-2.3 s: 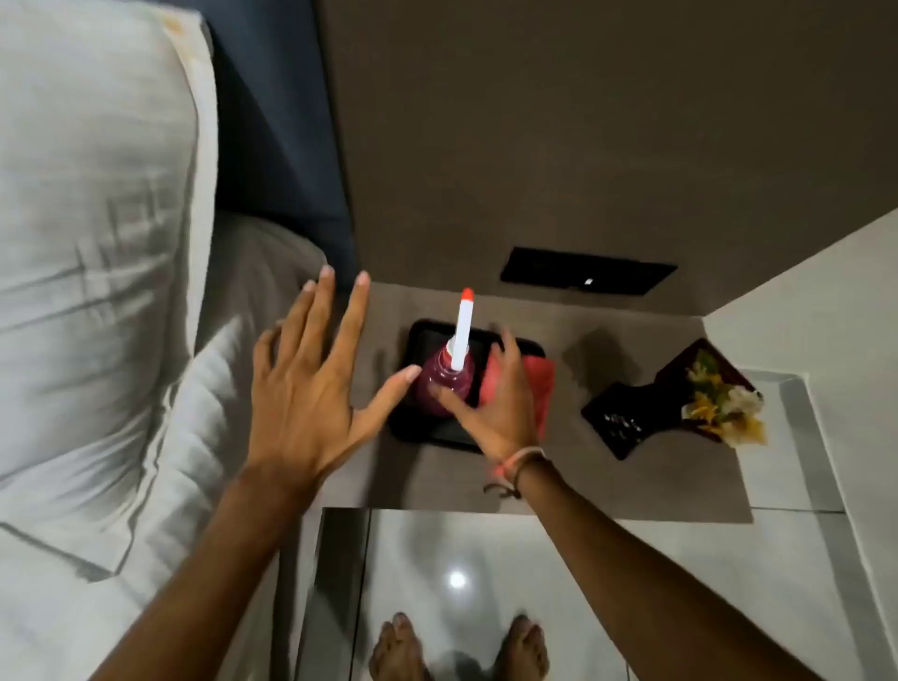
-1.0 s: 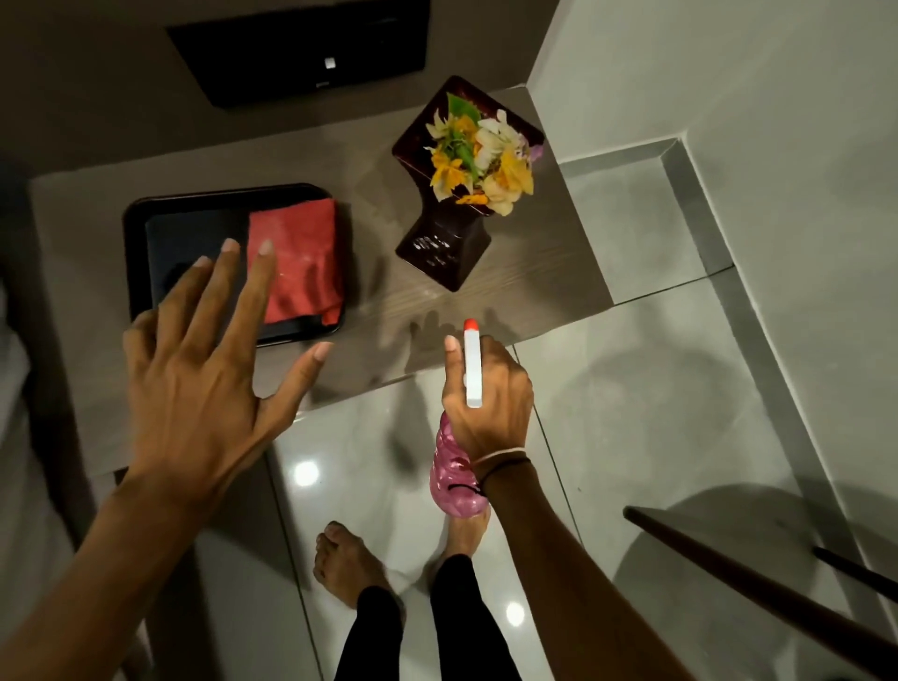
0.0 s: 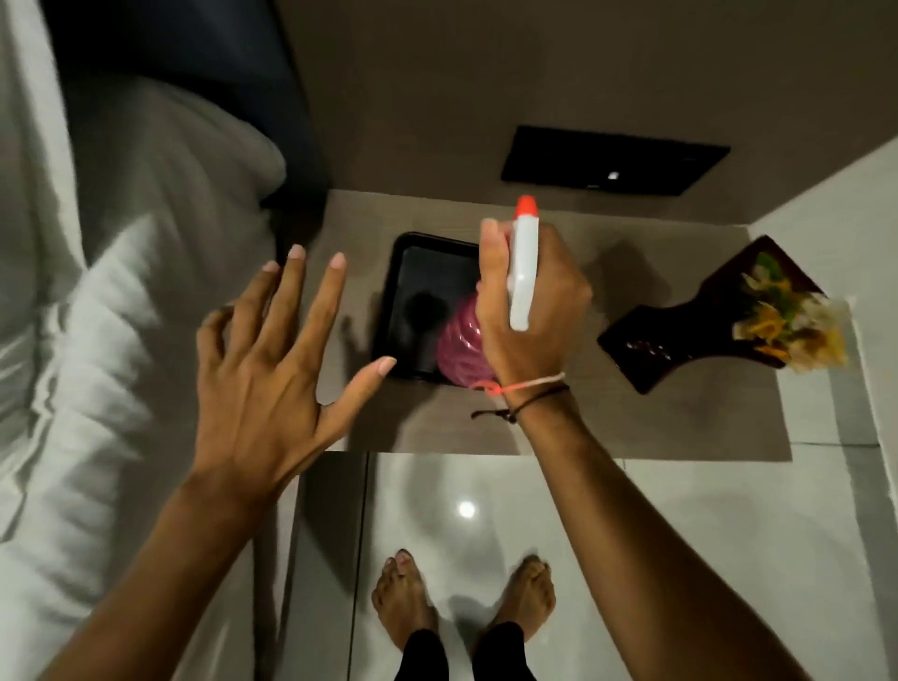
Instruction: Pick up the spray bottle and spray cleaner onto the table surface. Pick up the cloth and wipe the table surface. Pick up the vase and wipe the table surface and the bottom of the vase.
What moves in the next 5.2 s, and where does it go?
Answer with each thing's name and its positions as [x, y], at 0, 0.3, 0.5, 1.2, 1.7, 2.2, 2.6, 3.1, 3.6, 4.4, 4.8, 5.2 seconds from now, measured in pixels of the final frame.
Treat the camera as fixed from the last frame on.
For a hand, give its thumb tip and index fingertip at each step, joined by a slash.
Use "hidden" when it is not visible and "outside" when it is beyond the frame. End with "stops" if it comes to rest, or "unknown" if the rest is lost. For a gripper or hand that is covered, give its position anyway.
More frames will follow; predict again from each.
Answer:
pink spray bottle: [477, 329] [458, 299] [455, 283] stops
red cloth: [563, 329] [563, 329] [563, 329] [561, 320] [589, 405] [627, 376] [632, 374] [669, 319] [702, 340] [684, 348] [656, 350] [650, 361]
dark vase with flowers: [718, 323] [718, 323] [718, 323] [718, 323] [718, 323] [718, 323] [724, 325] [730, 336] [738, 328] [747, 335] stops
left hand: [378, 357]/[325, 266] [401, 360]/[352, 273] [423, 386]/[378, 308] [548, 341]/[509, 301] [590, 399]/[581, 387] [628, 366]/[611, 333] [627, 359]/[632, 332] [658, 352]/[642, 303] [753, 362]/[677, 317] [671, 391]/[682, 316] [646, 411]/[671, 344] [657, 394]/[686, 316]
right hand: [500, 217]/[498, 247] [458, 198]/[476, 216] [427, 278]/[481, 233] [570, 347]/[580, 340] [615, 431]/[616, 406] [871, 435]/outside [784, 366]/[816, 286] [757, 391]/[786, 259] [751, 383]/[781, 265] [768, 388]/[789, 258] [759, 387]/[784, 260] [753, 382]/[786, 258]

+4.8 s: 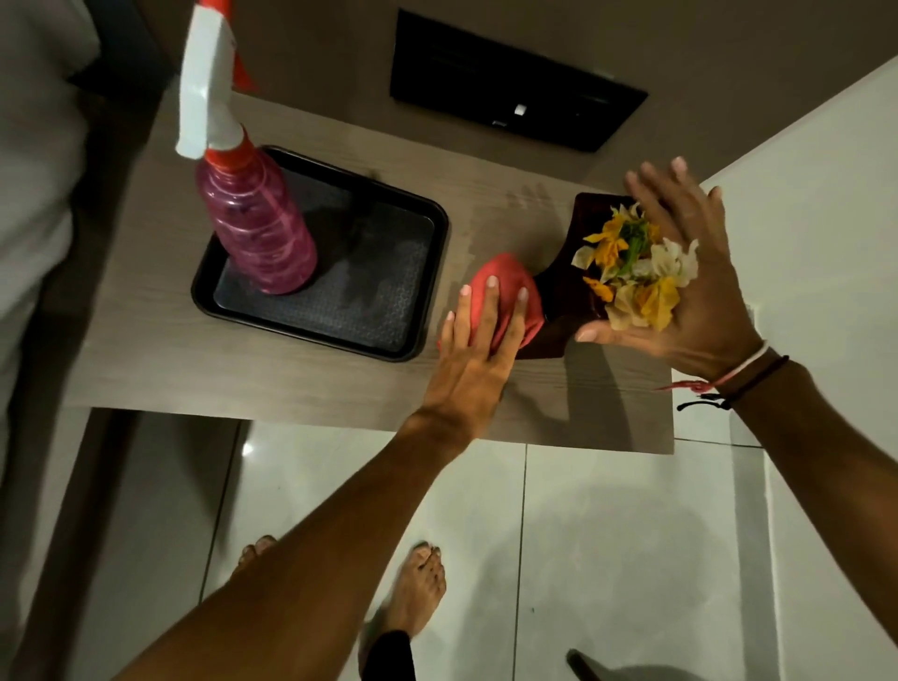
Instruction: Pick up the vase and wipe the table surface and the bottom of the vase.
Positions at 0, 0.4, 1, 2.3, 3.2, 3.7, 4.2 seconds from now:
red cloth: [502, 298] [478, 303] [470, 306] [511, 330] [507, 276] [518, 278] [514, 296]
left hand: [498, 371]/[518, 291] [495, 345]/[521, 252] [497, 364]/[510, 285] [525, 399]/[514, 310] [511, 334]/[521, 244] [514, 294]/[544, 261] [528, 377]/[530, 267]
right hand: [572, 323]/[621, 188] [567, 318]/[624, 186] [569, 320]/[620, 183] [574, 307]/[627, 185] [576, 299]/[624, 183] unknown

